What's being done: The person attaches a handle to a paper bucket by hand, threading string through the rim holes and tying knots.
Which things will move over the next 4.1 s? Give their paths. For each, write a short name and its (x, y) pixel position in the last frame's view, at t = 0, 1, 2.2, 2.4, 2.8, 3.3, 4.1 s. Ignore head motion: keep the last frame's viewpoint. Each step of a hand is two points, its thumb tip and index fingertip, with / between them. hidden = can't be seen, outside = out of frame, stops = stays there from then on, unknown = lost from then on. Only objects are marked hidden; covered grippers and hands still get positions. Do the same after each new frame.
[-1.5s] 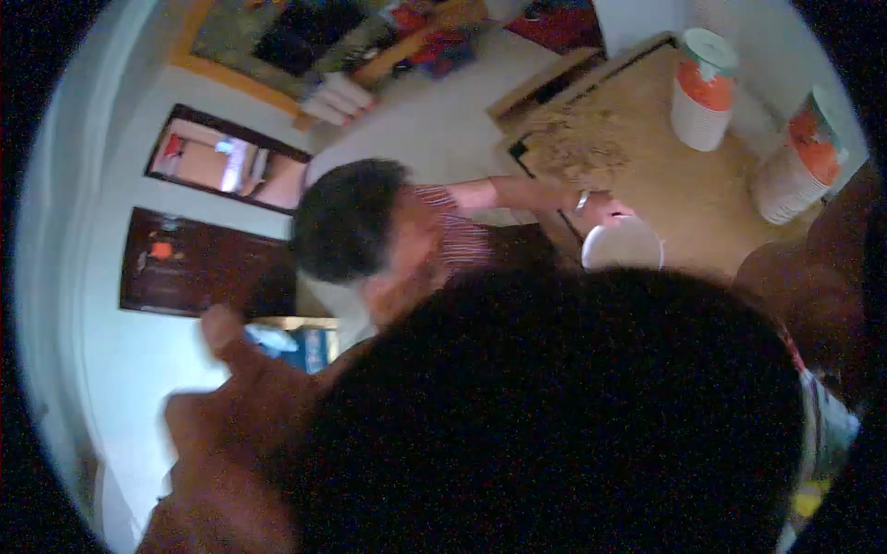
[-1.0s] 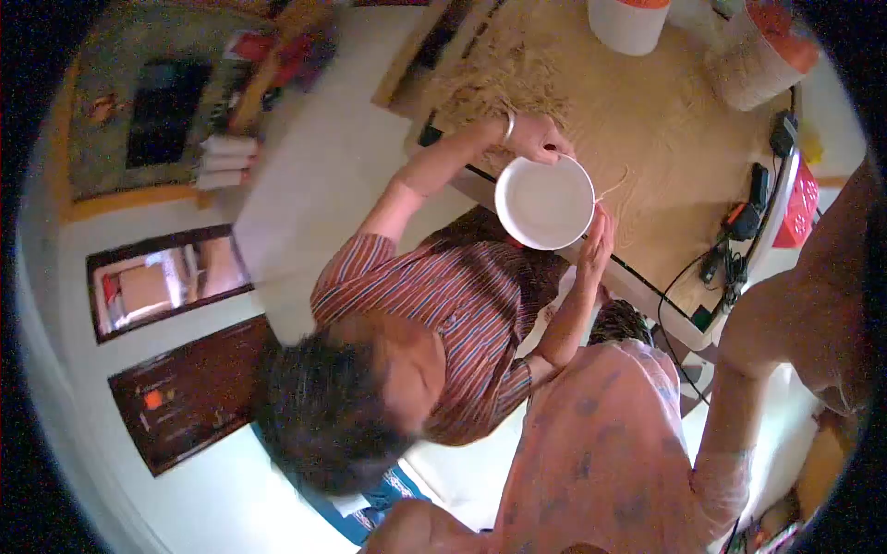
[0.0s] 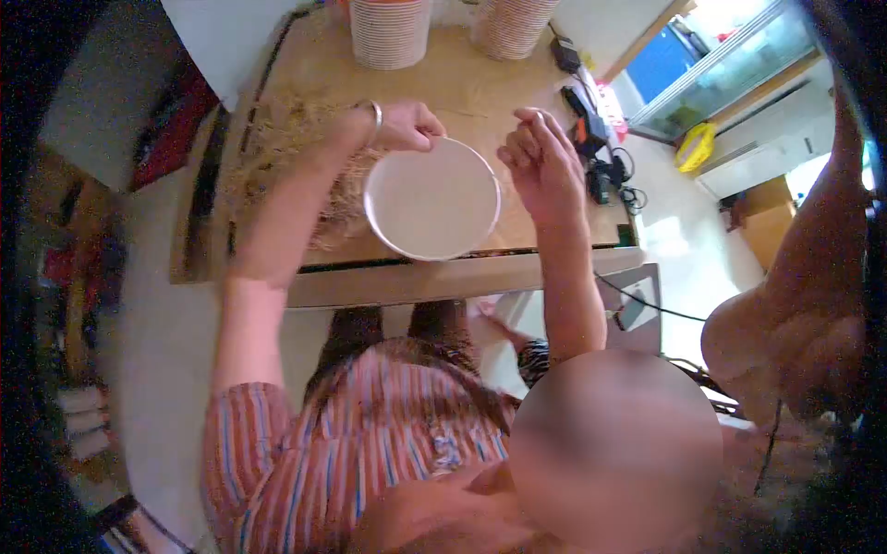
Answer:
tan string handle: (532, 114) hidden hidden hidden (419, 157) (431, 170) (420, 173)
left hand: (427, 140)/(437, 144) (454, 144)/(470, 115) (420, 155)/(422, 152) (415, 163)/(415, 161) (407, 153)/(407, 155) (429, 162)/(424, 173) (416, 169)/(413, 172)
right hand: (545, 111)/(525, 110) (593, 68)/(579, 71) (428, 167)/(431, 135) (425, 165)/(428, 142) (437, 169)/(442, 165) (441, 178)/(443, 173) (432, 179)/(435, 174)

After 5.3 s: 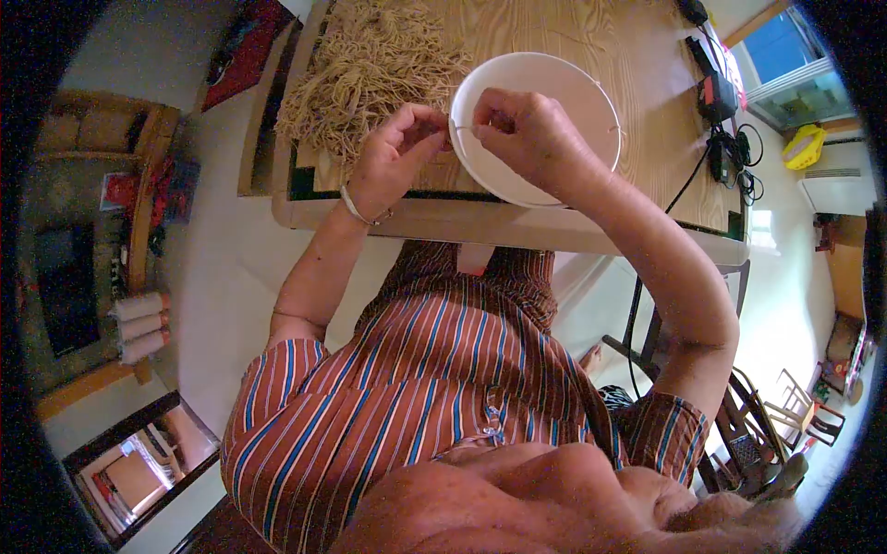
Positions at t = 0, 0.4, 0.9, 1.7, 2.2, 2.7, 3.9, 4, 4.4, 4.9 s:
left hand: (441, 137)/(444, 123) (441, 136)/(444, 122) (442, 137)/(444, 120) (444, 135)/(448, 122) (446, 135)/(444, 120) (442, 140)/(439, 129) (432, 138)/(434, 132) (425, 138)/(427, 133) (430, 135)/(432, 115) (451, 137)/(451, 123)
right hand: (482, 130)/(488, 124) (477, 130)/(484, 123) (478, 130)/(482, 123) (469, 125)/(474, 121) (466, 127)/(469, 123) (470, 130)/(476, 121) (475, 125)/(479, 114) (478, 126)/(483, 116) stops

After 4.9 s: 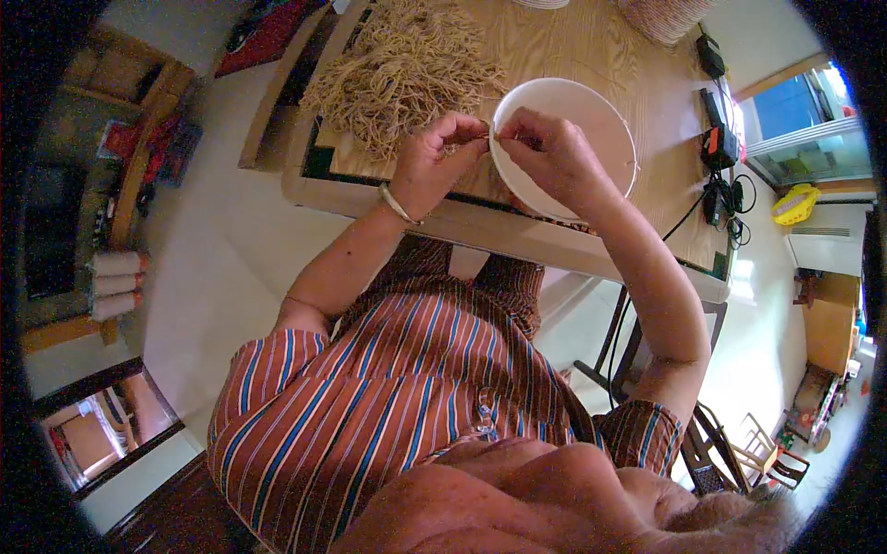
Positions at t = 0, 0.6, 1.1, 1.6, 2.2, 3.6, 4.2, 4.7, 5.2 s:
tan string handle: (493, 136) (493, 136) (496, 139) (491, 139) (492, 142) (502, 146) (519, 142) (521, 144) (525, 144)
left hand: (483, 146)/(485, 133) (481, 138)/(482, 130) (473, 135)/(476, 132) (442, 144)/(446, 137) (480, 144)/(486, 130) (465, 172)/(463, 163) (455, 187)/(453, 177) (472, 163)/(477, 140) (482, 165)/(487, 161)
right hand: (507, 142)/(512, 136) (505, 141)/(507, 136) (510, 140)/(514, 135) (508, 143)/(511, 136) (504, 146)/(504, 141) (517, 145)/(521, 140) (534, 135)/(536, 132) (538, 140)/(537, 137) (542, 142)/(543, 139)

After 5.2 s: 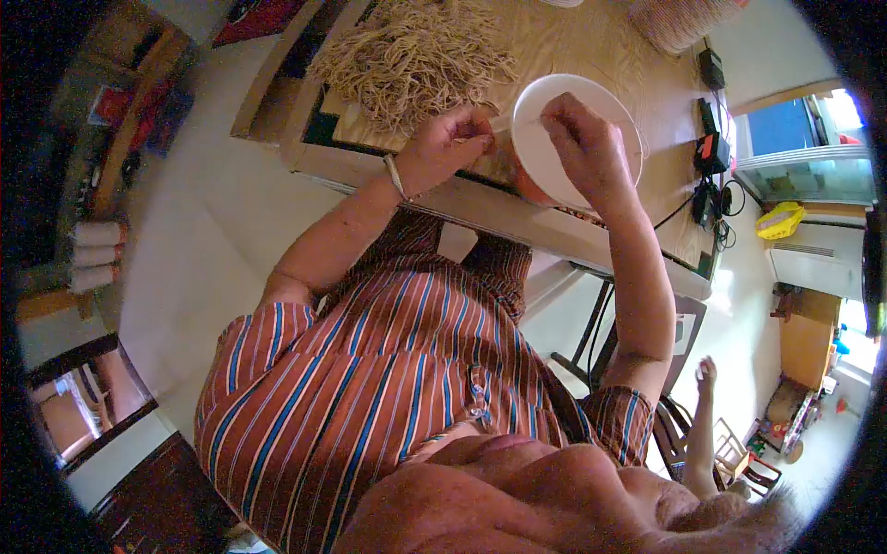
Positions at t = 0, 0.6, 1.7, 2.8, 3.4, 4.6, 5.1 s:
tan string handle: (532, 122) (540, 124) (577, 155) (569, 153) (527, 160) (527, 174) (530, 154)
left hand: (486, 140)/(491, 136) (479, 145)/(480, 142) (478, 158)/(480, 147) (487, 170)/(494, 160) (465, 184)/(465, 159) (473, 191)/(474, 168) (460, 196)/(463, 172)
right hand: (550, 120)/(551, 118) (565, 121)/(566, 117) (568, 277)/(563, 276) (645, 348)/(652, 342) (648, 347)/(657, 338) (666, 333)/(672, 329) (677, 317)/(683, 313)

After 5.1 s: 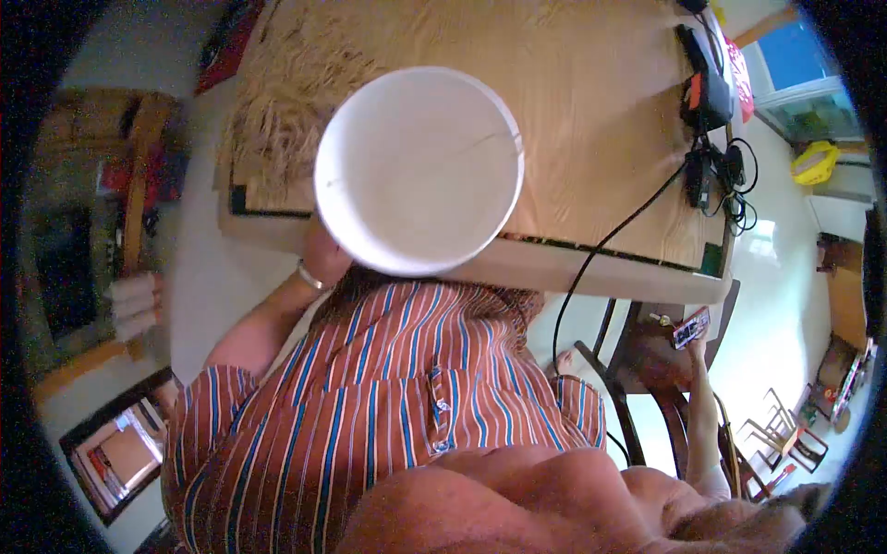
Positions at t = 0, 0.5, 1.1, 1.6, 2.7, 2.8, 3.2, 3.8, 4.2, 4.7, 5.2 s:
white and orange paper bucket: (419, 170) (419, 170) (419, 170) (419, 170) (419, 170) (419, 170) (419, 170) (419, 170) (419, 170) (412, 141) (419, 135)
tan string handle: (437, 159) (424, 149) (382, 162) (326, 178) (345, 150) (345, 149) (310, 158) (301, 153) (285, 154) (271, 137) (264, 112)
left hand: (359, 233)/(357, 207) (343, 209)/(339, 201) (286, 206)/(284, 196) (287, 206)/(281, 194) (285, 156)/(284, 146) (292, 155)/(290, 142) (283, 157)/(280, 143) (270, 156)/(267, 143) (247, 153)/(237, 145) (255, 130)/(255, 127) (246, 99)/(273, 82)
right hand: (691, 313)/(699, 308) (481, 333)/(489, 320) (395, 394)/(389, 382) (327, 189)/(323, 158) (389, 167)/(393, 150) (385, 160)/(383, 130) (330, 166)/(337, 146) (319, 158)/(328, 158) (305, 145)/(311, 129) (302, 176)/(264, 143) (310, 141)/(282, 119)

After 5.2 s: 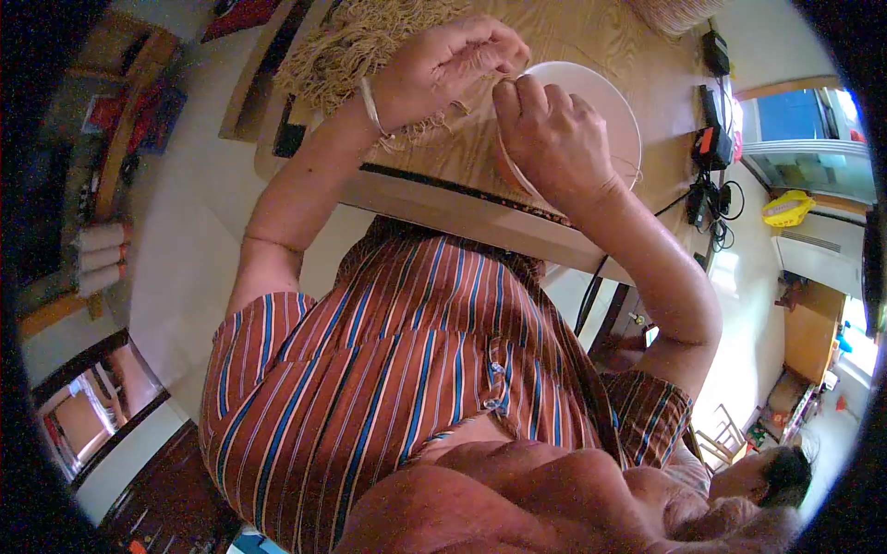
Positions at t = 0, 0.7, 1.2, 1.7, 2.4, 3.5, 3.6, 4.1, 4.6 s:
tan string handle: (500, 76) (526, 132) (542, 135) (528, 122) (506, 105) stops
left hand: (507, 61)/(523, 60) (508, 132)/(524, 119) (502, 152)/(534, 149) (509, 146)/(524, 138) (493, 113)/(498, 104) (491, 102)/(496, 88) (492, 99)/(494, 82) stops
right hand: (522, 116)/(514, 91) (526, 105)/(524, 125) (531, 102)/(527, 121) (526, 102)/(523, 120) (515, 111)/(510, 115) (520, 108)/(520, 100) (515, 106)/(517, 96) (513, 102)/(516, 102) (507, 99)/(512, 101)

